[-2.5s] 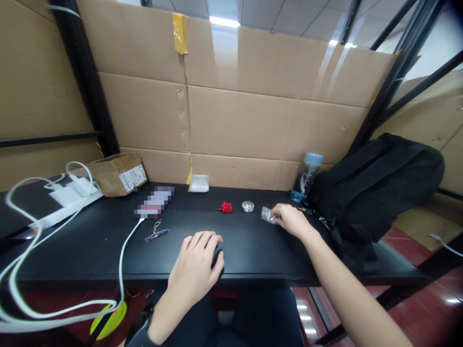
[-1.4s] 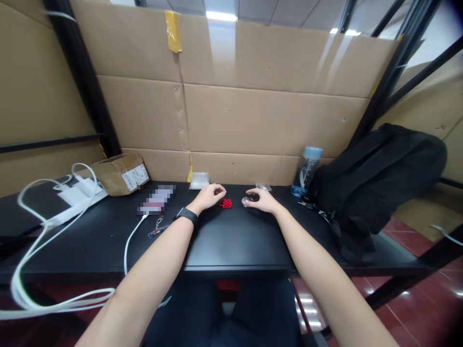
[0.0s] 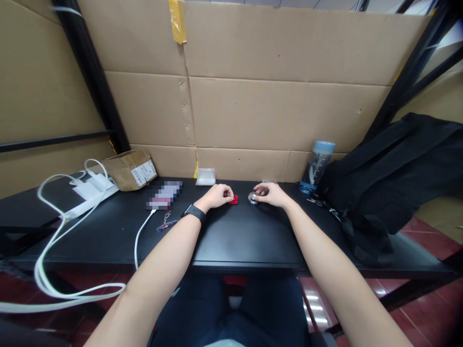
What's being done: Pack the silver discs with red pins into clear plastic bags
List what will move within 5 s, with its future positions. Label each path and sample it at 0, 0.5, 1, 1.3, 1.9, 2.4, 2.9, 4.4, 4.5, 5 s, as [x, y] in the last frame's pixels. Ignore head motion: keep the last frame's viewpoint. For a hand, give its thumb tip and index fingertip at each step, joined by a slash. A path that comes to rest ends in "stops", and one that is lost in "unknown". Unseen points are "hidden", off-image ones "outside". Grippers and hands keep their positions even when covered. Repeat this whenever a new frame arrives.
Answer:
silver disc: [252, 197] [252, 197] [252, 196] [253, 190] [246, 182] [245, 180] [245, 183] [248, 216] stops
red pin: hidden hidden hidden hidden [243, 183] [243, 181] [247, 183] [249, 211] stops
left hand: [233, 198]/[232, 199] [234, 201]/[233, 199] [234, 191]/[235, 192] [236, 189]/[238, 189] [241, 183]/[242, 184] [242, 183]/[243, 184] [243, 182]/[243, 183] [230, 201]/[230, 199] [229, 203]/[230, 199] [233, 199]/[233, 198]
right hand: [254, 199]/[254, 191] [256, 202]/[254, 194] [254, 203]/[252, 192] [253, 196]/[252, 186] [245, 192]/[248, 176] [245, 191]/[249, 179] [247, 184]/[244, 183] [250, 207]/[249, 206] [250, 202]/[249, 199] [252, 200]/[252, 193]

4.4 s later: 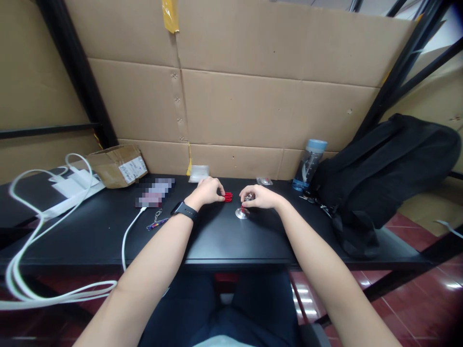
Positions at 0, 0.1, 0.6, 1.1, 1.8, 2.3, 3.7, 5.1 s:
silver disc: [242, 213] [242, 213] [242, 213] [242, 213] [242, 213] [242, 213] [242, 213] [236, 186]
red pin: [242, 208] [243, 211] [243, 211] [243, 211] [243, 211] [243, 211] [243, 211] [234, 185]
silver disc: hidden hidden [246, 195] [246, 194] [244, 186] [242, 180] [239, 185] [239, 188]
left hand: [223, 199]/[224, 196] [223, 201]/[223, 197] [227, 196]/[227, 196] [227, 197]/[227, 197] [231, 187]/[233, 185] [236, 182]/[236, 183] [235, 176]/[236, 178] [234, 184]/[233, 185]
right hand: [244, 204]/[242, 204] [244, 199]/[243, 196] [246, 197]/[246, 191] [247, 200]/[246, 191] [244, 191]/[245, 185] [244, 187]/[244, 177] [240, 186]/[241, 189] [241, 187]/[244, 187]

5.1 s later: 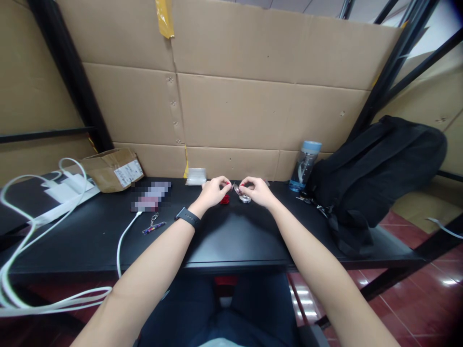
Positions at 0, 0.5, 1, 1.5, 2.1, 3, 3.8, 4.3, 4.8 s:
silver disc: [234, 188] [235, 189] [241, 185] [245, 182] [244, 184] [239, 189] [229, 213] [218, 222] [213, 221]
red pin: [231, 187] [233, 187] [237, 185] [241, 182] [240, 184] [236, 191] hidden hidden hidden
silver disc: [237, 190] [237, 189] [242, 185] [246, 182] [244, 184] [240, 189] [229, 212] [219, 221] [214, 220]
red pin: [239, 188] [240, 189] [247, 184] [250, 182] [249, 184] [245, 191] [232, 211] [222, 217] hidden
clear plastic bag: hidden hidden hidden hidden [192, 179] [200, 216] [209, 215] [207, 215] [212, 220]
left hand: [231, 186]/[230, 187] [234, 187]/[234, 189] [219, 184]/[219, 182] [194, 190]/[199, 185] [191, 189]/[196, 182] [206, 231]/[205, 235] [217, 239]/[223, 229] [217, 242]/[224, 232] [214, 242]/[223, 234]
right hand: [239, 189]/[241, 189] [237, 187]/[238, 182] [239, 190]/[239, 178] [243, 187]/[243, 175] [242, 189]/[242, 177] [236, 197]/[233, 185] [226, 229]/[227, 220] [225, 227]/[220, 219] [213, 214]/[212, 209]

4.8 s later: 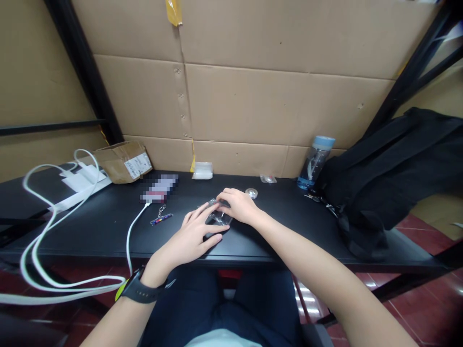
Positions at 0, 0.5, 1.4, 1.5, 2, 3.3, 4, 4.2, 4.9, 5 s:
silver disc: [218, 215] [214, 205] [217, 208] [218, 211] [214, 206] hidden hidden hidden hidden hidden
silver disc: [219, 214] [215, 204] [218, 207] [219, 210] [214, 205] hidden hidden hidden hidden hidden
clear plastic bag: [217, 214] [215, 212] [215, 211] [216, 212] [211, 207] hidden [253, 178] stops
left hand: [219, 236]/[228, 228] [197, 217]/[206, 210] [205, 216]/[206, 214] [206, 215]/[207, 213] [203, 214]/[203, 201] [206, 215]/[206, 201] [205, 214]/[208, 205] [206, 215]/[210, 206] [232, 183]/[234, 183] [231, 188]/[232, 188]
right hand: [218, 209]/[217, 203] [226, 206]/[222, 203] [218, 216]/[211, 206] [217, 222]/[211, 210] [220, 211]/[216, 198] unknown

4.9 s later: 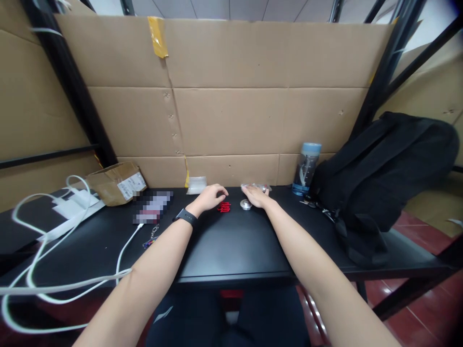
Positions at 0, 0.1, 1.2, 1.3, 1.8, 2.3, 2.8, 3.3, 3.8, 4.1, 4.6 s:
silver disc: [245, 204] [245, 204] [244, 202] [242, 196] [234, 189] [233, 188] [235, 190] [237, 219] [239, 224] stops
red pin: hidden hidden [229, 196] [229, 193] [233, 190] [231, 189] [236, 189] [238, 215] [240, 219] stops
left hand: [225, 196]/[227, 196] [225, 201]/[226, 201] [224, 196]/[228, 196] [225, 195]/[229, 193] [231, 189]/[232, 191] [232, 190]/[233, 191] [233, 191]/[233, 193] [219, 200]/[223, 199] [223, 204]/[225, 203] stops
right hand: [243, 187]/[242, 188] [242, 187]/[241, 188] [243, 204]/[242, 198] [242, 201]/[241, 195] [236, 197]/[235, 183] [233, 197]/[233, 183] [236, 192]/[236, 195] [241, 211]/[240, 214] [244, 209]/[242, 201] [244, 210]/[242, 202] [244, 206]/[243, 199]

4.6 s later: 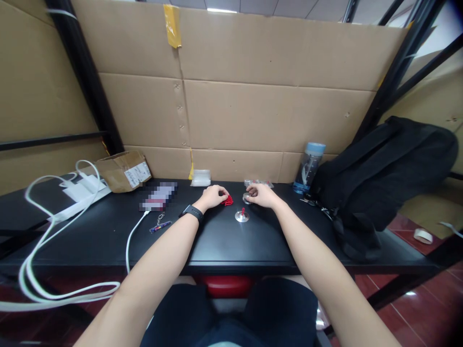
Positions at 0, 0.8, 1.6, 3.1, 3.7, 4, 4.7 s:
silver disc: [242, 217] [242, 217] [242, 217] [242, 217] [241, 217] [239, 215] [239, 183]
red pin: [243, 211] [243, 211] [243, 211] [243, 211] [241, 211] [239, 208] [236, 183]
silver disc: [247, 197] [246, 189] [239, 184] [247, 189] [254, 212] [255, 211] [242, 184]
red pin: hidden [232, 187] [237, 184] [244, 192] [255, 207] [256, 205] [245, 183]
left hand: [227, 197]/[229, 197] [233, 186]/[232, 187] [239, 185]/[240, 186] [243, 197]/[245, 194] [244, 217]/[243, 215] [241, 212]/[241, 214] [235, 181]/[235, 185]
right hand: [247, 200]/[246, 193] [245, 194]/[245, 187] [239, 191]/[239, 181] [247, 190]/[246, 194] [257, 212]/[252, 206] [256, 211]/[255, 210] [246, 184]/[246, 186]

